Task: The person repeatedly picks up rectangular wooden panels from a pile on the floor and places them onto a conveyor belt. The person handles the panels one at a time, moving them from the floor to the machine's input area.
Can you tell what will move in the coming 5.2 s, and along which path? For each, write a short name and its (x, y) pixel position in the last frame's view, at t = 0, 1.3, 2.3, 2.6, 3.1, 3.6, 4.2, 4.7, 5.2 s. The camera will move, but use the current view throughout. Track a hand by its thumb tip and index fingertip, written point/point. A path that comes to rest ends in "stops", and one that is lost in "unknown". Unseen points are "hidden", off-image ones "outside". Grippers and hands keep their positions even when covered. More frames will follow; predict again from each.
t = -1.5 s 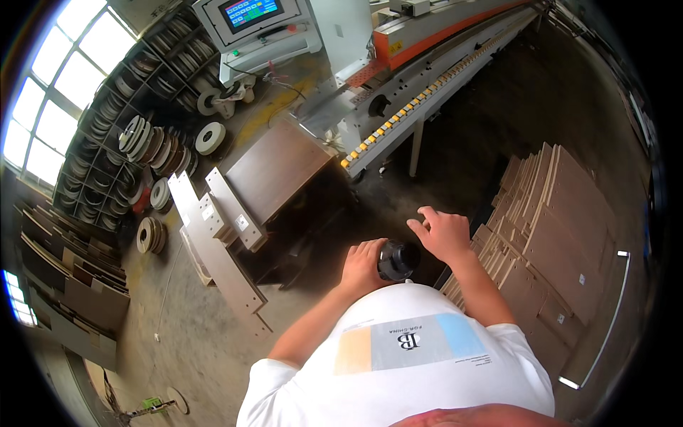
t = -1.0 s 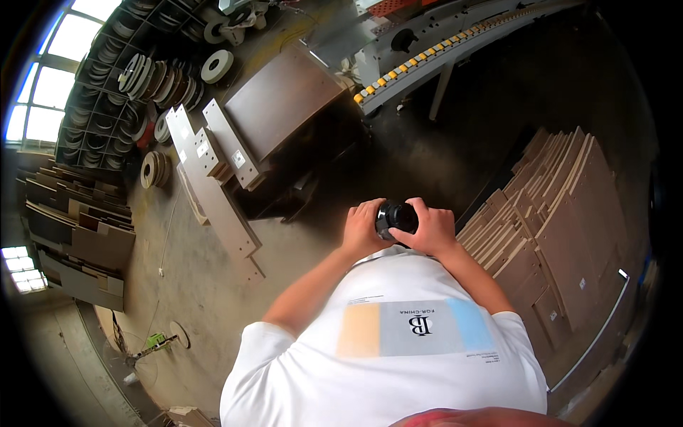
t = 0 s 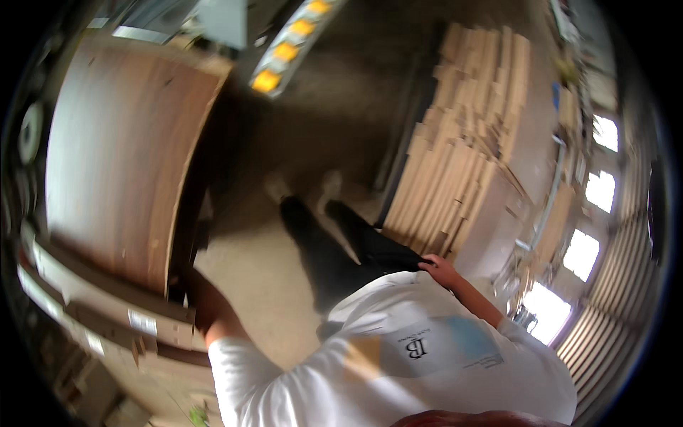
narrow brown drilled panel: hidden (462, 223) (454, 158) (401, 64) outside outside outside hidden hidden
left hand: (152, 220)/(144, 225) (352, 132)/(346, 133) (393, 133)/(390, 122) (397, 106)/(389, 98) (320, 5)/outside outside outside outside outside
right hand: (422, 266)/(423, 260) (439, 265)/(420, 268) (469, 232)/(452, 225) (486, 130)/(462, 129) (435, 44)/(412, 56) (434, 35)/(423, 35) (459, 7)/(444, 5) (447, 78)/(438, 75) (454, 180)/(450, 185)

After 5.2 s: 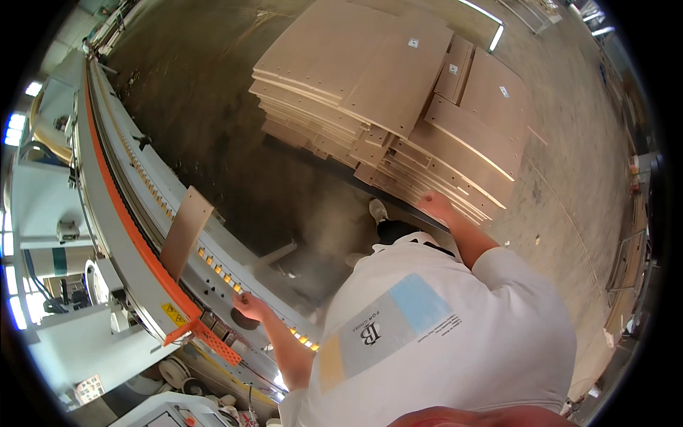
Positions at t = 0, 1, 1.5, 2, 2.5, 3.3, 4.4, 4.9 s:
narrow brown drilled panel: (472, 137) (469, 137) (417, 131) (324, 213) (282, 288) (251, 319) (192, 219) (192, 219)
left hand: (244, 293)/(236, 292) (334, 269)/(330, 265) (384, 182)/(376, 173) (303, 238)/(313, 234) (269, 323)/(268, 318) (260, 327)/(255, 338) (273, 260)/(267, 255) (327, 280)/(326, 274)
right hand: (418, 204)/(424, 199) (450, 142)/(450, 114) (424, 162)/(421, 124) (379, 189)/(375, 156) (336, 227)/(332, 219) (304, 263)/(298, 258) (411, 176)/(414, 175) (442, 113)/(451, 103)

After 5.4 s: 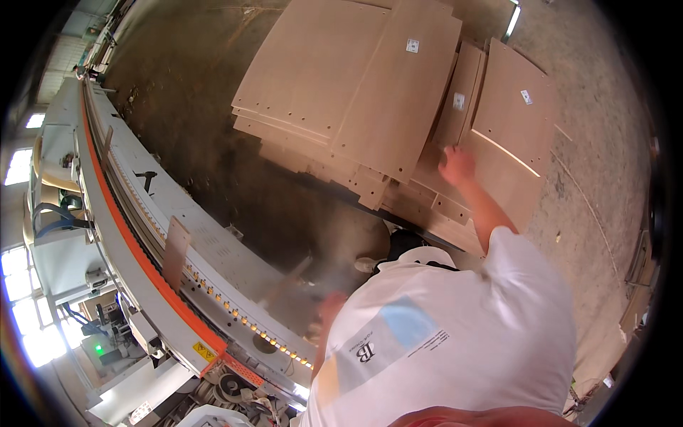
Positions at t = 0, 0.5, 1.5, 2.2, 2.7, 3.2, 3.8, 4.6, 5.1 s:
slim grooved panel with label: (460, 98) (429, 175) (339, 290) (273, 351) (261, 354) (236, 328) (202, 287) stops
wide brown panel with label: (515, 107) (515, 107) (515, 107) (515, 107) (515, 107) (515, 107) (515, 107) (528, 115) (525, 127)
left hand: (344, 302)/(344, 296) (335, 295)/(337, 289) (309, 319)/(310, 312) (279, 348)/(278, 356) (272, 348)/(271, 355) (245, 328)/(245, 335) (283, 297)/(275, 291) (352, 324)/(350, 317) (380, 299)/(381, 293)
right hand: (443, 164)/(450, 151) (429, 198)/(427, 202) (405, 220)/(413, 211) (318, 300)/(318, 296) (301, 307)/(301, 301) (390, 265)/(390, 257) (437, 265)/(438, 261) (517, 172)/(529, 159) (509, 190)/(517, 178)

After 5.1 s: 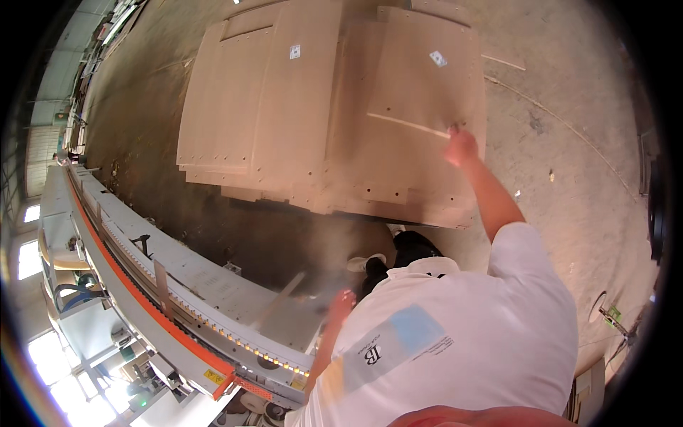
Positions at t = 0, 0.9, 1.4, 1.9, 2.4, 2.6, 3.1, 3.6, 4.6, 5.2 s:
wide brown panel with label: (427, 75) (326, 273) (270, 316) (267, 346) (271, 382) (270, 387) (258, 373) (154, 309) stops
long notched panel with label: (293, 91) (293, 91) (293, 91) (293, 91) (293, 91) (293, 91) (293, 91) (288, 110) (253, 183) (240, 257)
left hand: (353, 298)/(354, 292) (373, 253)/(380, 256) (324, 307)/(329, 299) (319, 364)/(317, 361) (323, 346)/(326, 335) (318, 359)/(321, 345) (304, 353)/(308, 341) (282, 335)/(285, 329) (307, 263)/(312, 258) (288, 341)/(286, 331)
right hand: (449, 148)/(455, 132) (499, 163)/(507, 177) (422, 155)/(429, 161) (305, 237)/(323, 235) (315, 326)/(316, 315) (315, 333)/(314, 326) (316, 274)/(318, 269) (333, 154)/(340, 155) (325, 186)/(330, 185) (341, 105)/(359, 109)

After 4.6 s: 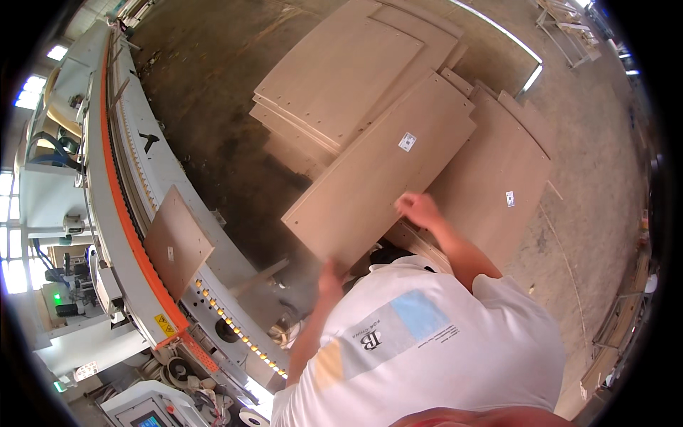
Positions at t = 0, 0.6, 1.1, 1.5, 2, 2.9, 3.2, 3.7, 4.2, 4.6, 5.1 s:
long notched panel with label: (379, 173) (327, 233) (275, 308) (258, 335) (238, 365) (194, 352) (178, 239) stops
narrow brown drilled panel: hidden (436, 107) (436, 107) (436, 107) (436, 107) (436, 107) (436, 107) (430, 126) (414, 156) (364, 210) (320, 261)
left hand: (334, 261)/(338, 259) (281, 329)/(281, 317) (268, 357)/(267, 350) (282, 352)/(284, 346) (284, 347)/(292, 334) (251, 320)/(258, 309) (266, 309)/(272, 306) (319, 307)/(318, 303) (337, 265)/(338, 256) (329, 265)/(329, 258) (279, 328)/(278, 324)
right hand: (400, 205)/(402, 207) (439, 147)/(444, 157) (402, 182)/(413, 190) (365, 213)/(375, 215) (355, 289)/(370, 284) (318, 263)/(323, 260) (355, 217)/(356, 216) (415, 163)/(425, 170) (396, 204)/(393, 207) (372, 228)/(373, 228) (361, 191)/(370, 193)

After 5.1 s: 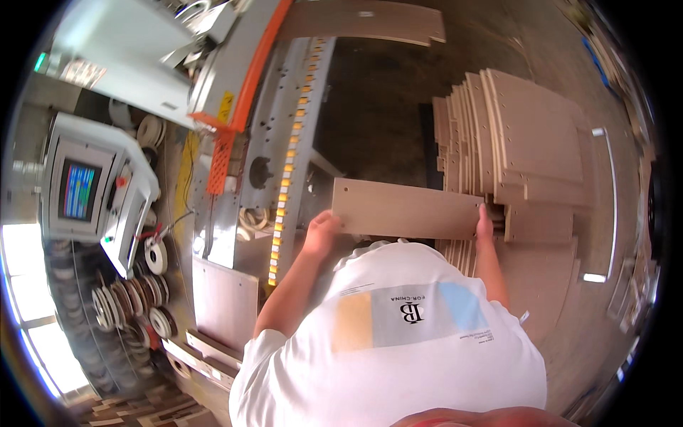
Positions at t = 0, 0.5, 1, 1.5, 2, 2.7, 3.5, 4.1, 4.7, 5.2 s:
narrow brown drilled panel: (408, 210) (295, 198) (270, 196) (278, 164) (315, 124) (358, 13) stops
narrow brown drilled panel: (539, 223) (539, 223) (539, 223) (539, 223) (539, 223) (532, 225) (517, 229) (438, 224) (333, 191) (283, 194)
left hand: (338, 220)/(341, 216) (317, 214)/(309, 207) (302, 210)/(280, 214) (305, 181)/(281, 185) (308, 147)/(284, 144) (351, 246)/(355, 241) (435, 235)/(435, 233) (393, 222)/(396, 219) (316, 210)/(316, 205) (302, 214)/(278, 218)
right hand: (483, 206)/(477, 213) (374, 206)/(374, 207) (401, 211)/(401, 212) (435, 234)/(435, 235) (470, 236)/(468, 237) (504, 242)/(499, 244) (483, 245)/(477, 246) (505, 233)/(510, 237) (405, 181)/(399, 185) (392, 214)/(390, 213)

